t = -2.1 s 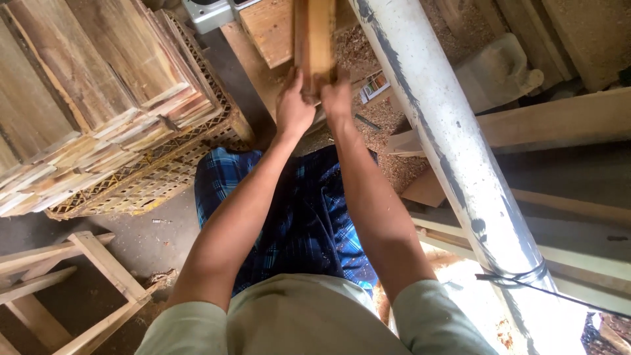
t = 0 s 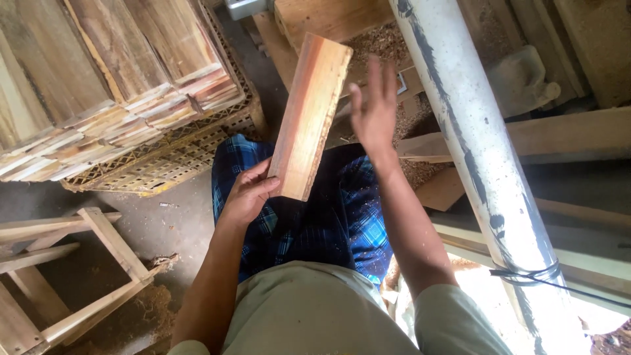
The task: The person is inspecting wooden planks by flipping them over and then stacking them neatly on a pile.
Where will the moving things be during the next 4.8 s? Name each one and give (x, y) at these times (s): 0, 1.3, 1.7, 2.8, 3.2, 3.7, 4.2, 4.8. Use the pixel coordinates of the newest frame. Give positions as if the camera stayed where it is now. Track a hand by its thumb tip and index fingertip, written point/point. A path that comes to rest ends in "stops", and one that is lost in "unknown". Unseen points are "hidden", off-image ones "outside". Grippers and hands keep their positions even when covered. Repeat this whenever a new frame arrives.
orange plank with bark edge: (310, 116) (127, 81) (124, 71) (123, 63) (106, 39) stops
left hand: (280, 180)/(280, 153) (144, 130)/(130, 122) (142, 112)/(100, 81) (130, 98)/(111, 79) (154, 107)/(134, 76) (277, 81)/(270, 49) (292, 74)/(306, 33) (293, 76)/(304, 40)
right hand: (347, 86)/(362, 56) (166, 127)/(154, 100) (150, 106)/(139, 76) (161, 95)/(142, 68) (214, 105)/(189, 74) (302, 80)/(303, 52) (324, 71)/(327, 34) (330, 73)/(322, 41)

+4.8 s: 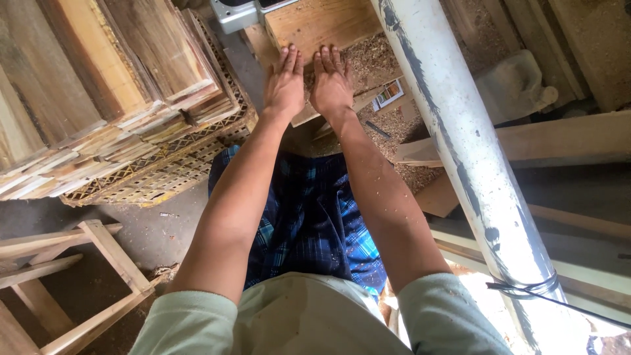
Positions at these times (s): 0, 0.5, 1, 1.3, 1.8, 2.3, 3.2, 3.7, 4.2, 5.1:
pale plank with grey streak: hidden hidden hidden (314, 8) (314, 8) (319, 16) (321, 71) (310, 86) (297, 100) (290, 96)
left hand: (289, 86)/(298, 50) (285, 88)/(298, 51) (285, 89)/(298, 53) (283, 89)/(298, 53) (291, 89)/(299, 53) (302, 74)/(308, 26) (300, 129)/(296, 111) (287, 149)/(284, 129) (269, 166)/(267, 143) (265, 166)/(263, 141)
right hand: (325, 83)/(317, 51) (330, 85)/(317, 51) (329, 86)/(316, 51) (327, 86)/(316, 51) (320, 87)/(318, 56) (342, 32)/(355, 15) (328, 112)/(327, 109) (316, 146)/(321, 130) (330, 93)/(334, 78) (299, 115)/(325, 79)

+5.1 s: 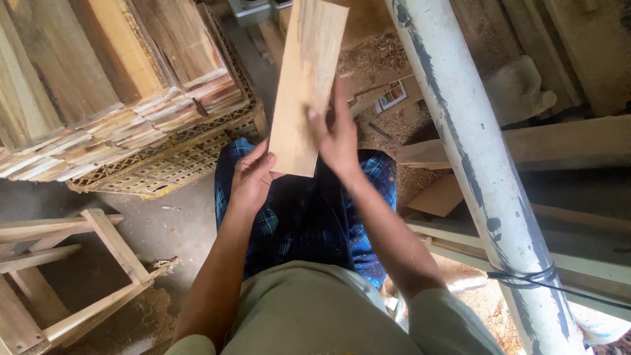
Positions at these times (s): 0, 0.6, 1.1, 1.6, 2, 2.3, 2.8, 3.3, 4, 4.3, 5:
pale plank with grey streak: (308, 87) (280, 73) (189, 67) (183, 63) (174, 57) (173, 51) (182, 57) (185, 61) (183, 53) stops
left hand: (275, 157)/(274, 134) (275, 144)/(257, 113) (204, 117)/(188, 100) (198, 101)/(181, 91) (201, 99)/(176, 72) (198, 93)/(172, 64) (197, 86)/(173, 62) (195, 85)/(171, 61) (227, 83)/(201, 55) (285, 76)/(273, 47) (309, 76)/(314, 46)
right hand: (312, 108)/(337, 75) (299, 142)/(303, 116) (225, 107)/(227, 91) (213, 116)/(211, 84) (209, 98)/(194, 70) (202, 93)/(195, 59) (207, 84)/(196, 54) (212, 85)/(198, 54) (254, 83)/(242, 55) (304, 79)/(306, 48) (324, 73)/(322, 48)

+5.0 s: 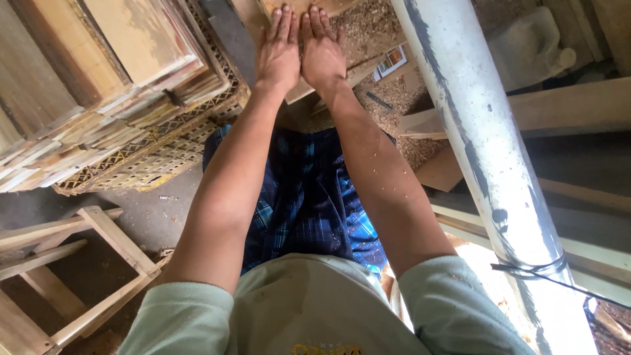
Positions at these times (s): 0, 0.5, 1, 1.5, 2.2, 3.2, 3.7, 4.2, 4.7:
left hand: (292, 50)/(295, 14) (277, 60)/(296, 15) (273, 58)/(293, 15) (276, 57)/(293, 15) (276, 58)/(292, 17) (277, 58)/(293, 17) (283, 56)/(289, 29) (286, 38)/outside (295, 65)/(286, 18)
right hand: (309, 46)/(305, 15) (326, 60)/(305, 16) (321, 58)/(304, 15) (322, 59)/(303, 15) (320, 60)/(303, 16) (322, 60)/(304, 16) (324, 54)/(306, 15) (314, 9)/outside (319, 15)/(322, 3)

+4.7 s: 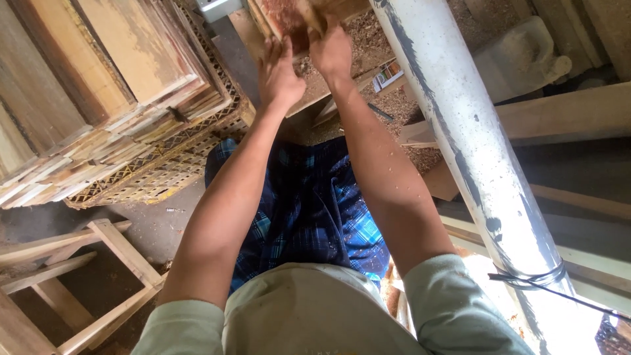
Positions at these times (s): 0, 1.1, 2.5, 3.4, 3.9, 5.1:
dark red plank with pale edges: (286, 20) (304, 70) (291, 128) (296, 122) (275, 89) (107, 107)
left hand: (294, 77)/(285, 33) (279, 131)/(278, 113) (257, 162)/(256, 143) (252, 167)/(254, 152) (258, 156)/(248, 133) (140, 144)/(103, 128)
right hand: (316, 30)/(319, 18) (318, 132)/(318, 112) (290, 101)/(288, 61) (350, 83)/(365, 72) (290, 162)/(297, 132) (158, 137)/(134, 114)

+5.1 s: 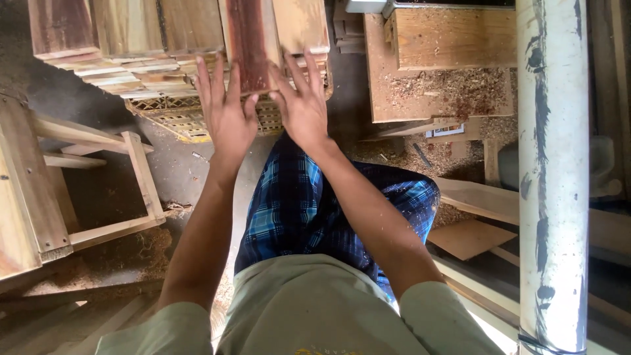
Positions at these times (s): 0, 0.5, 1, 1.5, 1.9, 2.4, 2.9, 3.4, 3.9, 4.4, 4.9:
dark red plank with pale edges: (251, 44) (246, 22) (247, 21) (247, 20) (248, 5) stops
left hand: (255, 89)/(235, 61) (248, 57)/(229, 22) (247, 55)/(229, 16) (249, 53)/(229, 16) (248, 47)/(229, 15) (247, 47)/(229, 15) (246, 50)/(230, 16) (246, 49)/(229, 16) (264, 62)/(257, 26) (387, 82)/(405, 45) (386, 91)/(408, 55)
right hand: (269, 90)/(270, 62) (267, 52)/(263, 22) (286, 47)/(265, 17) (280, 42)/(265, 16) (278, 67)/(253, 22) (279, 76)/(253, 25) (267, 76)/(255, 30) (272, 82)/(254, 32) (305, 81)/(289, 40) (404, 87)/(426, 53) (407, 91)/(426, 61)

